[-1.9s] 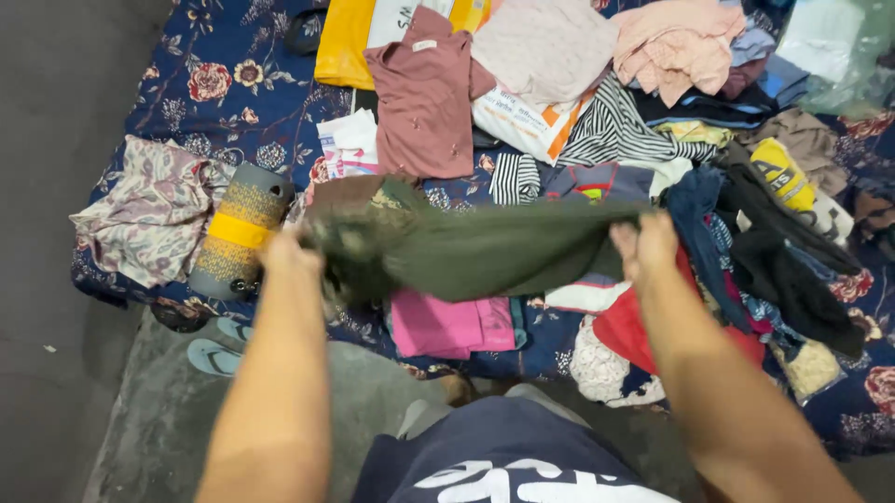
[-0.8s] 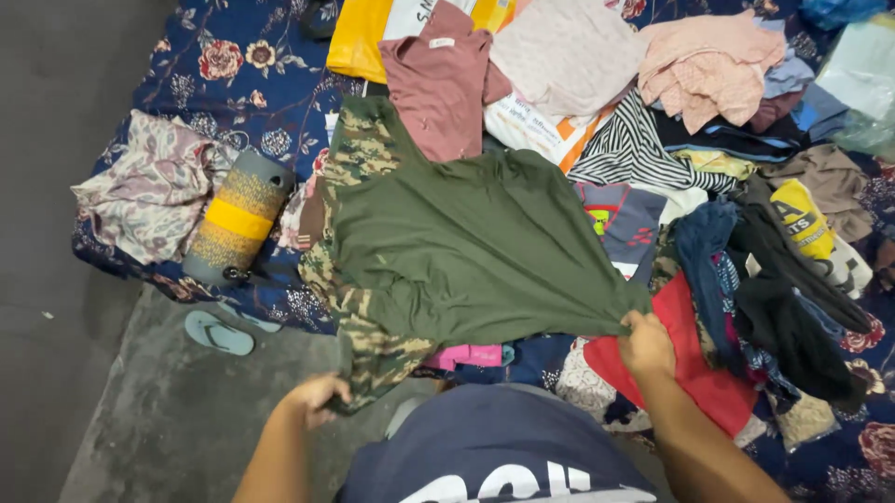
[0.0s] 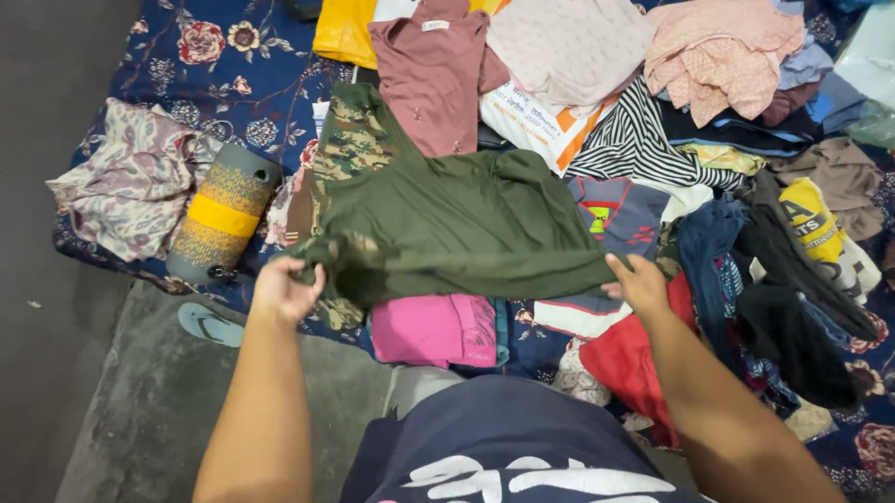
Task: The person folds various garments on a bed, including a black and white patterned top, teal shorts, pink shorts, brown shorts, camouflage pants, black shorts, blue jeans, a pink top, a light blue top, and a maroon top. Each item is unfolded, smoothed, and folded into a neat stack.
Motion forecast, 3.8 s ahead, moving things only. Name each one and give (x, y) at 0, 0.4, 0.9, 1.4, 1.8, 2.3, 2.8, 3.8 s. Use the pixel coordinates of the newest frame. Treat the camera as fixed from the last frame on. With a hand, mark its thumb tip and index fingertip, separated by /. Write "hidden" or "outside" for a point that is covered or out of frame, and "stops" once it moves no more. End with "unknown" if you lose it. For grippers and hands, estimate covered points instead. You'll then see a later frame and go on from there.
olive green shirt with camouflage sleeves: (441, 226) (441, 216) (452, 204) (450, 207) (462, 197) (463, 184) (482, 246) (476, 260)
left hand: (301, 264)/(307, 251) (355, 266)/(333, 266) (357, 253)/(324, 246) (357, 264)/(352, 266) (333, 243)/(334, 252) (265, 209)/(268, 213) (327, 318)/(318, 320) (318, 365)/(320, 355)
right hand: (612, 257)/(610, 264) (597, 276)/(604, 265) (580, 214)/(573, 223) (605, 212)/(600, 220) (646, 168)/(647, 166) (659, 155)/(685, 139) (646, 255)/(660, 236) (653, 285)/(655, 277)

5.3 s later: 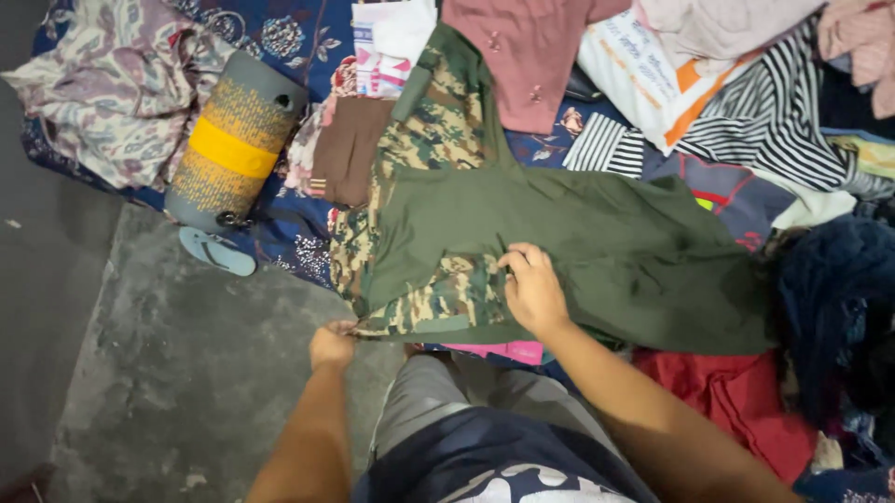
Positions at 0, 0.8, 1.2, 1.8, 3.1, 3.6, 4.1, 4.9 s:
olive green shirt with camouflage sleeves: (538, 251) (567, 240) (580, 239) (587, 222) (579, 263) (550, 282) (569, 282) (563, 277)
left hand: (352, 335)/(351, 328) (423, 171)/(395, 141) (425, 141)/(418, 140) (395, 164)/(402, 155) (417, 266)/(433, 254) (388, 253)/(417, 231) (387, 270)/(392, 266) (374, 277)/(404, 233)
right hand: (511, 278)/(499, 269) (687, 199)/(700, 172) (715, 196)/(714, 189) (785, 169)/(781, 158) (482, 273)/(468, 209) (452, 389)/(444, 362) (511, 335)/(518, 314) (497, 378)/(478, 364)

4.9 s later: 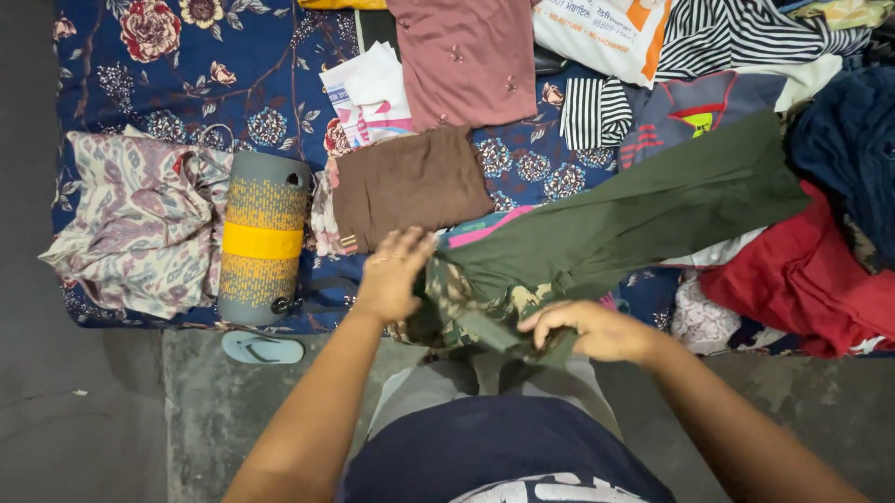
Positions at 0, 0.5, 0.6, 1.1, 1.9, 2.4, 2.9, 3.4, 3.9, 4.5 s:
olive green shirt with camouflage sleeves: (594, 235) (601, 233) (595, 232) (617, 241) (710, 256) (683, 225) (700, 222) (669, 254) (532, 296) (530, 301)
left hand: (413, 294)/(429, 243) (431, 307)/(430, 300) (422, 298)/(420, 293) (404, 321)/(405, 306) (790, 178)/(816, 218) (597, 219)/(572, 200) (663, 264)/(634, 256) (681, 259)/(658, 242) (457, 303)/(432, 295) (446, 299)/(447, 262)
right hand: (564, 351)/(541, 343) (579, 249)/(590, 232) (577, 256)/(589, 229) (518, 323)/(506, 286) (669, 298)/(640, 265) (731, 257)/(696, 239) (725, 253)/(695, 239) (718, 280)/(664, 276) (628, 323)/(628, 314) (580, 239)/(550, 217)

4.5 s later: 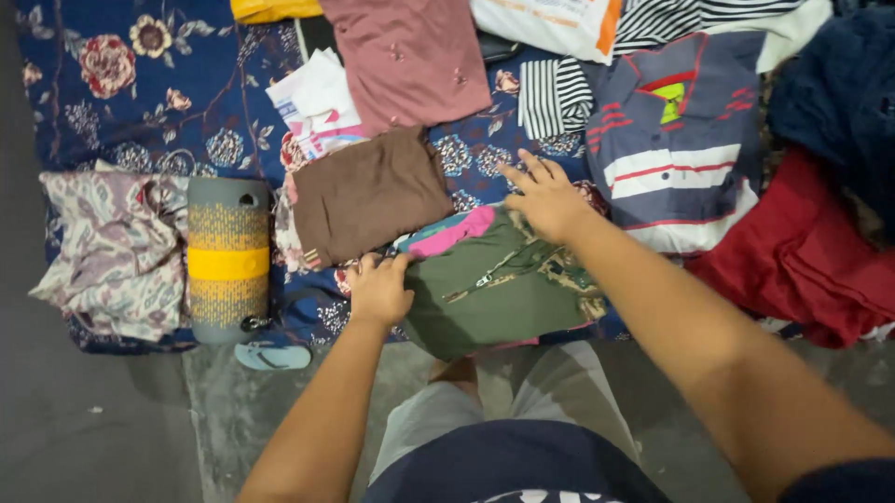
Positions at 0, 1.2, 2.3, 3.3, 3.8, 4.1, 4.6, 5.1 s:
olive green shirt with camouflage sleeves: (496, 286) (493, 264) (363, 177) (376, 184) stops
left hand: (408, 295)/(406, 258) (431, 284)/(446, 269) (336, 272)/(324, 248) (551, 314)/(546, 286) (591, 291)/(583, 265) (596, 290)/(596, 267) (770, 279)/(765, 253) (690, 299)/(693, 284)
right hand: (534, 216)/(500, 198) (456, 345)/(438, 337) (641, 252)/(586, 241) outside outside outside outside outside

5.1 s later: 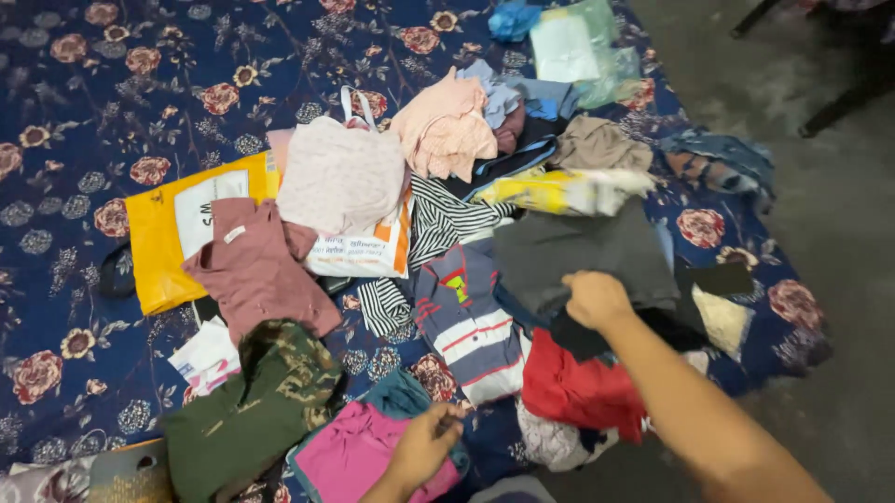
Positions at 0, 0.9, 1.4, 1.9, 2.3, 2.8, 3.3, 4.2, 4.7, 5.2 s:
dark grey jeans: (585, 258) (558, 296) (349, 402) (418, 366) (447, 396) (381, 280) (359, 274) stops
light blue jeans: (645, 254) (645, 254) (645, 254) (645, 254) (645, 254) (645, 254) (645, 254) (627, 232) (615, 351) (390, 272)
left hand: (460, 428)/(462, 415) (474, 427)/(527, 412) outside (313, 270)/(305, 203) (319, 440)/(340, 411) (272, 321)/(262, 295) (394, 397)/(393, 388) (565, 372)/(561, 366) (547, 340)/(549, 321) (301, 305)/(312, 300)
right hand: (578, 299)/(570, 287) (598, 318)/(563, 300) (578, 298)/(527, 299) (505, 311)/(444, 336) (498, 313)/(432, 353) (432, 276)/(431, 237) (536, 329)/(532, 326) (654, 243)/(648, 247) (581, 421)/(572, 411) (397, 386)/(403, 387)

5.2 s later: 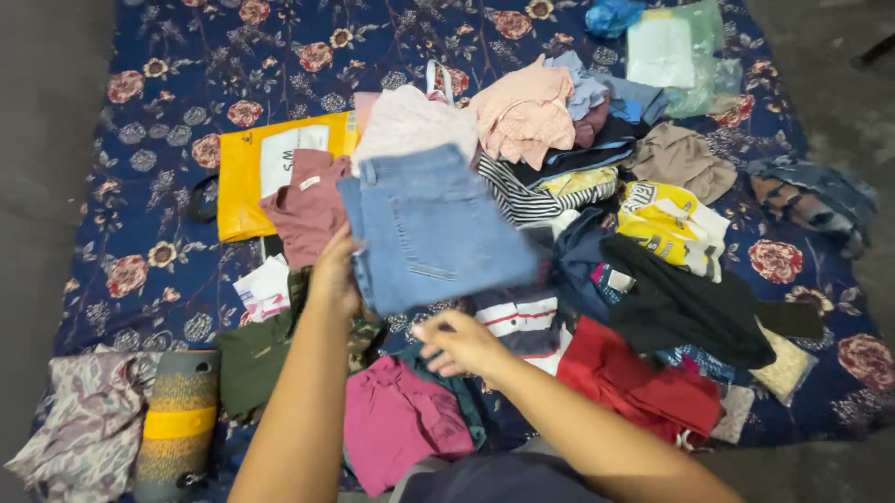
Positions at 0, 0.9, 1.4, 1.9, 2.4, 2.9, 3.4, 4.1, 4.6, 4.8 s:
light blue jeans: (434, 231) (432, 257) (432, 257) (432, 257) (432, 257) hidden hidden hidden hidden hidden
black shorts: (685, 307) (668, 291) (686, 273) (468, 358) (420, 392) (399, 259) (405, 243) stops
blue and white patterned garment: (696, 363) (696, 363) (696, 363) (696, 363) (696, 363) (696, 363) (653, 306) (674, 289) (687, 306) (695, 302)
left hand: (349, 246)/(358, 245) (427, 338)/(431, 336) (654, 372)/(621, 263) (466, 328)/(464, 273) (336, 349)/(373, 340) (341, 296)/(342, 266) (422, 432)/(417, 417) (492, 374)/(495, 354) (514, 392)/(495, 356) (519, 394)/(501, 361)
right hand: (422, 331)/(427, 336) (742, 295)/(727, 296) (680, 300)/(679, 275) (568, 312)/(560, 266) (334, 318)/(324, 254) (468, 241)/(474, 183) (594, 317)/(606, 297) (684, 308)/(686, 296) (689, 305)/(687, 304) (700, 300)/(689, 298)

